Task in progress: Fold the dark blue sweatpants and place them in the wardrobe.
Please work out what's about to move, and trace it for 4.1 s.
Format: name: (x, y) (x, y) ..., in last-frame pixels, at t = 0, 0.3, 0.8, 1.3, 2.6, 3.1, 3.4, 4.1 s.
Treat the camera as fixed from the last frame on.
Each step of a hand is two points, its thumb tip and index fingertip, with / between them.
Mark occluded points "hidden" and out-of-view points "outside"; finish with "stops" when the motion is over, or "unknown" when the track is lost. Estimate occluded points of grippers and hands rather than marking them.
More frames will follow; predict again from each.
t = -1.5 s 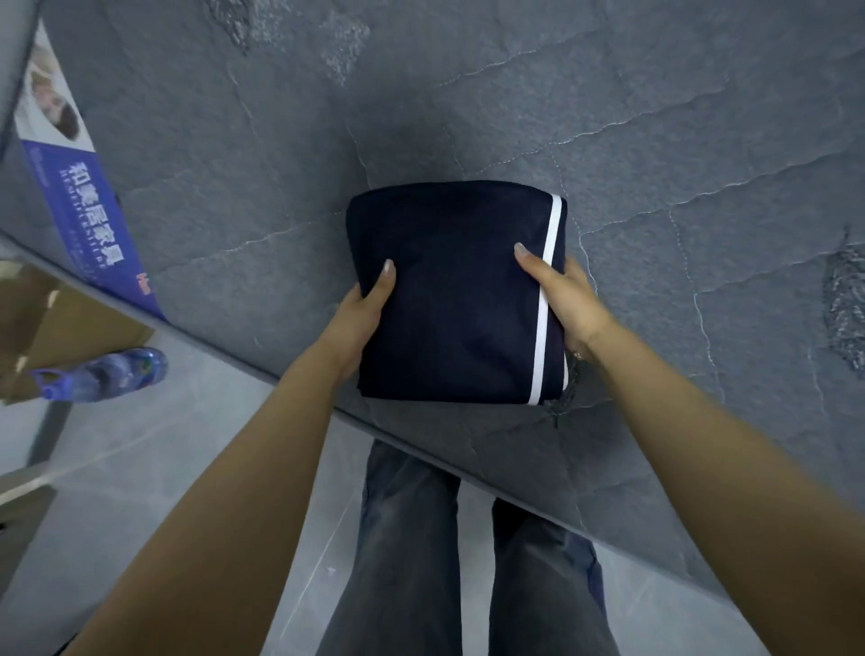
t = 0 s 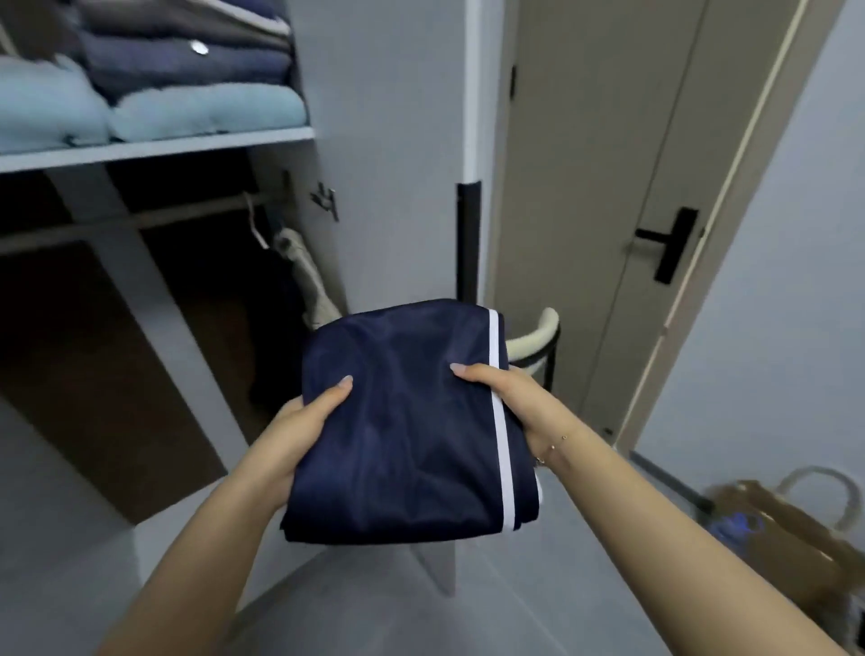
dark blue sweatpants with white stripe: (409, 426) (186, 299) outside outside outside outside outside outside
left hand: (357, 380)/(356, 393) (93, 255)/(118, 285) outside outside outside outside outside outside
right hand: (451, 374)/(447, 373) (218, 227)/(230, 239) outside outside outside/(2, 44) outside outside (26, 77)/(11, 44)

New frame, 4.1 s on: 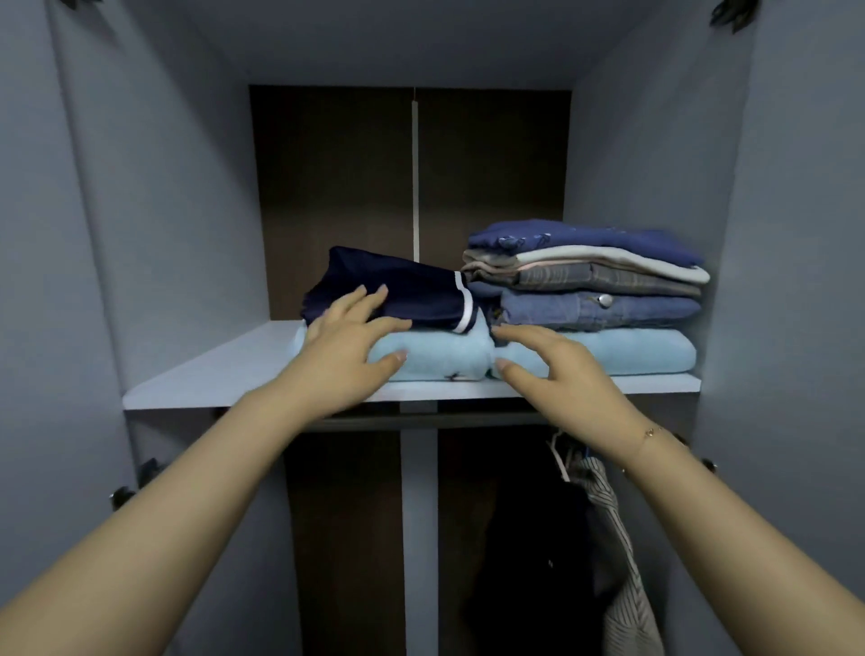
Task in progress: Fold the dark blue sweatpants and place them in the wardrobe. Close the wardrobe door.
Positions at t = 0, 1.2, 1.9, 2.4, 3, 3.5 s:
white wardrobe door with long black handle: (795, 311) (782, 411) (594, 363) (551, 373) (543, 374) (539, 355)
plain white wardrobe door: (51, 338) (51, 338) (51, 338) outside outside (256, 432)
right hand: (495, 360)/(490, 325) outside (527, 547)/(600, 470) (468, 520)/(518, 446) (467, 519)/(483, 433) (494, 543)/(487, 444)

